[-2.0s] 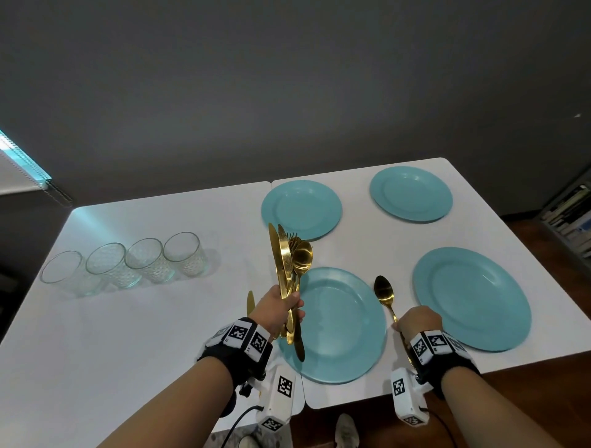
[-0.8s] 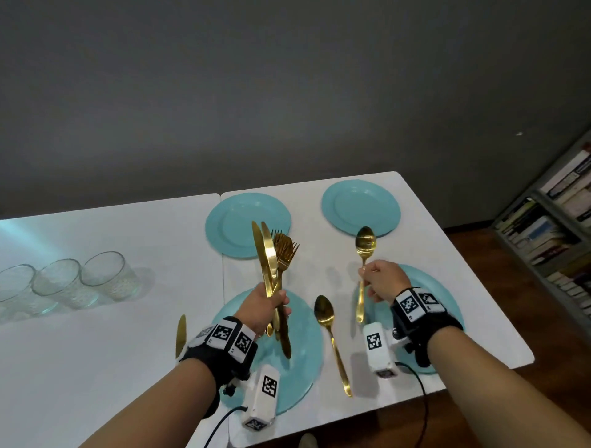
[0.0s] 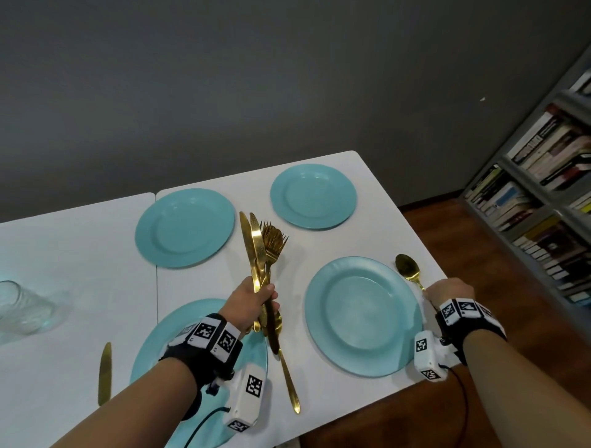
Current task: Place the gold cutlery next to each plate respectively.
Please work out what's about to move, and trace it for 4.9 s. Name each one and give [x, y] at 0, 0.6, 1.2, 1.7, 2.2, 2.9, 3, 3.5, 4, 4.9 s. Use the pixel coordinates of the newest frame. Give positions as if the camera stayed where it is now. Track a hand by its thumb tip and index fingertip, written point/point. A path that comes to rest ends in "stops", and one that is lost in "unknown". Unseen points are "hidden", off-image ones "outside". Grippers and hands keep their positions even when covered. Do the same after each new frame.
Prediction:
bunch of gold cutlery: [262, 272] [261, 276] [260, 280] [264, 281] [268, 282] [263, 278] [262, 278] [252, 289] [232, 310] [238, 303]
teal plate: [364, 316] [364, 316] [366, 316] [377, 316] [379, 316] stops
left hand: [271, 283]/[272, 284] [270, 285]/[270, 287] [269, 291]/[271, 293] [274, 293]/[275, 294] [276, 294]/[277, 294] [272, 288]/[273, 289] [271, 287]/[272, 288] [263, 298]/[264, 302] [241, 332]/[248, 326] [243, 310]/[248, 314]
right hand: [431, 295]/[437, 301] [429, 292]/[432, 298] [399, 285]/[414, 289] [409, 291]/[422, 292] [434, 289]/[435, 293] [420, 284]/[428, 294] [413, 287]/[424, 292] [398, 283]/[414, 282] [227, 317]/[236, 328] [310, 335]/[316, 332]

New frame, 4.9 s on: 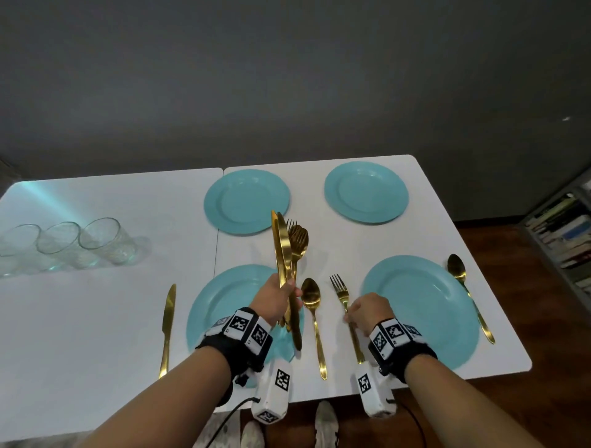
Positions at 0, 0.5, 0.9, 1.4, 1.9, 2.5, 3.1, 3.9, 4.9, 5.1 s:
bunch of gold cutlery: [288, 270] [290, 274] [297, 276] [306, 279] [287, 279] [283, 275] [286, 275] [288, 276] [283, 278] [274, 274]
gold fork: [349, 316] [342, 313] [340, 310] [340, 310] [340, 310] [340, 310] [348, 303] [347, 286] stops
gold knife: hidden hidden hidden hidden [328, 285] [337, 313] [338, 315] [348, 314] hidden hidden
left hand: [291, 277]/[295, 281] [295, 286]/[296, 287] [306, 294]/[306, 295] [311, 298]/[310, 294] [293, 293]/[295, 293] [288, 287]/[289, 286] [291, 287]/[291, 285] [292, 289]/[292, 287] [290, 290]/[301, 294] [281, 288]/[291, 294]
right hand: [345, 315]/[350, 315] [335, 291]/[341, 299] [290, 284]/[304, 294] [306, 292]/[313, 296] [332, 291]/[329, 298] [348, 315]/[346, 322] [362, 309]/[363, 313] [351, 316]/[358, 319] [300, 284]/[282, 280] [286, 290]/[282, 298]

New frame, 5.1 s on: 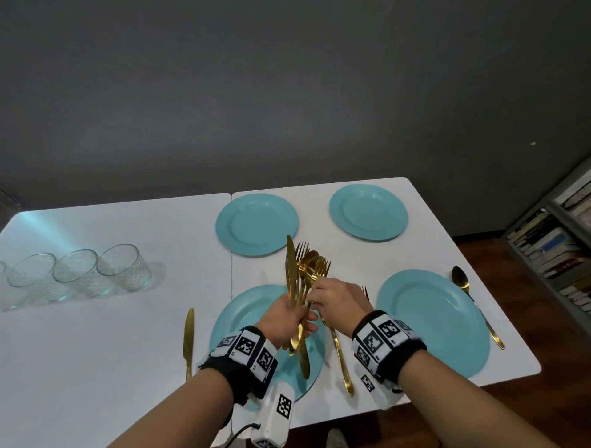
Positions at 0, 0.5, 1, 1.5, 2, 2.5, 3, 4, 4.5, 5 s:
bunch of gold cutlery: [300, 291] [277, 244] [277, 208] [277, 208] [279, 211] [276, 223] [275, 225] [264, 216] stops
gold fork: [315, 291] [327, 267] [323, 218] [321, 204] [316, 189] stops
gold knife: hidden hidden hidden hidden [277, 192] [282, 203] [285, 197] [316, 207] [313, 203] [313, 209]
left hand: [307, 305]/[318, 309] [282, 258]/[285, 256] [282, 212]/[283, 215] [280, 219]/[283, 216] [285, 219]/[286, 216] [284, 229]/[285, 227] [283, 229]/[285, 227] [269, 221]/[272, 220] stops
right hand: [313, 306]/[309, 314] [339, 263]/[333, 267] [321, 224]/[328, 226] [328, 209]/[327, 212] [291, 217]/[279, 211] [283, 214]/[281, 216] [280, 210]/[281, 213] [321, 214]/[323, 217] [315, 210]/[315, 214] [310, 209]/[316, 208]

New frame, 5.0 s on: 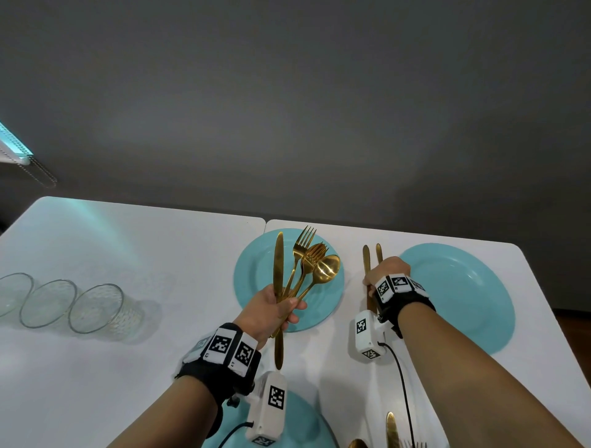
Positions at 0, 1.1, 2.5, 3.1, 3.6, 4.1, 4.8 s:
bunch of gold cutlery: [290, 286] [294, 282] [293, 300] [265, 332] [259, 356] [333, 322] [372, 261]
gold knife: [368, 277] [373, 275] [379, 295] stops
gold spoon: hidden hidden hidden hidden [285, 365] [365, 343] [538, 310]
gold knife: [279, 296] [282, 293] [281, 310] [252, 342] [241, 363] [318, 331] [363, 268]
left hand: [296, 295]/[299, 294] [299, 292]/[301, 291] [286, 312]/[301, 318] [267, 347]/[278, 364] [265, 372]/[273, 384] [332, 337]/[341, 344] [373, 269]/[382, 276]
right hand: [365, 269]/[372, 275] [381, 268]/[381, 277] [291, 302]/[295, 301] [271, 330]/[265, 344] [298, 365]/[294, 350] [358, 339]/[350, 337] [526, 316]/[540, 326]

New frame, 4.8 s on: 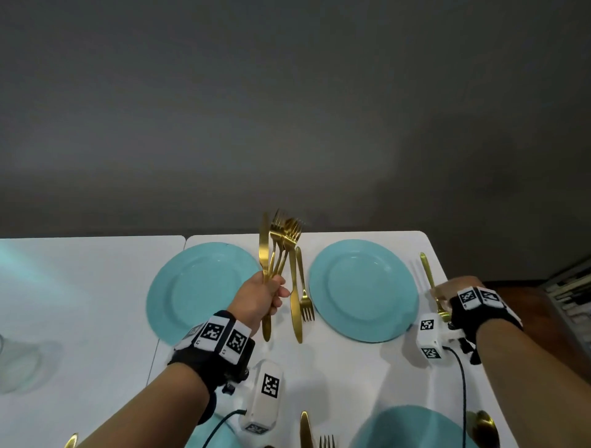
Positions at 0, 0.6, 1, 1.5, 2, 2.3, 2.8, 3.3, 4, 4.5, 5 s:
bunch of gold cutlery: [273, 266] [271, 266] [272, 270] [250, 278] [125, 287] [65, 280] [33, 284] [26, 288] [100, 288] [125, 295] [122, 294]
gold spoon: [434, 289] [418, 276] [417, 274] [419, 287] stops
gold fork: hidden hidden hidden [278, 268] [229, 302] [158, 304] [149, 299] [147, 292] [147, 286] stops
gold spoon: hidden hidden hidden hidden [126, 281] [61, 278] [30, 278] [29, 283] [200, 291] [270, 286] [270, 280]
gold fork: hidden hidden hidden hidden hidden [22, 273] outside outside [69, 281] [110, 285] [112, 284]
gold knife: [265, 274] [264, 277] [265, 281] [239, 288] [116, 300] [56, 293] [26, 296] [18, 300] [95, 298] [120, 303] [116, 300]
left hand: [275, 274]/[284, 279] [275, 274]/[283, 280] [277, 278]/[284, 284] [259, 290]/[258, 296] [128, 294]/[133, 304] [66, 293]/[76, 295] [36, 294]/[48, 297] [32, 294]/[44, 302] [107, 295]/[115, 307] [131, 305]/[142, 312] [126, 307]/[130, 309]
right hand: [426, 296]/[439, 303] [414, 283]/[434, 288] [416, 276]/[436, 285] [269, 290]/[257, 284] [208, 308]/[209, 308] [138, 306]/[140, 311] [141, 288]/[133, 299] [120, 269]/[132, 270] [212, 289]/[215, 289] [268, 291]/[287, 294] [264, 283]/[284, 287]

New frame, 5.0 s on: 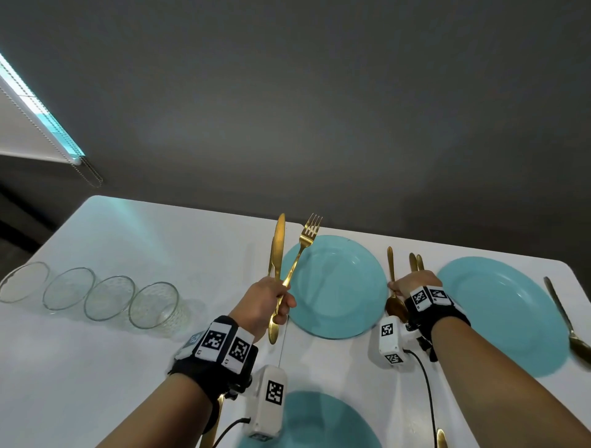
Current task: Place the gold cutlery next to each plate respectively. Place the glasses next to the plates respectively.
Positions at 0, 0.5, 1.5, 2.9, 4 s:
gold fork: [295, 263] [292, 260] [282, 383] [273, 441] [273, 441]
gold knife: [276, 277] [274, 277] [105, 390] [135, 386] [228, 279]
left hand: [283, 286]/[289, 288] [282, 284]/[291, 286] [143, 385]/[142, 395] [158, 390]/[172, 352] [153, 248]/[160, 241]
right hand: [384, 286]/[403, 293] [379, 260]/[379, 269] [216, 443]/[234, 440] [172, 395]/[156, 388] [245, 275]/[248, 281]

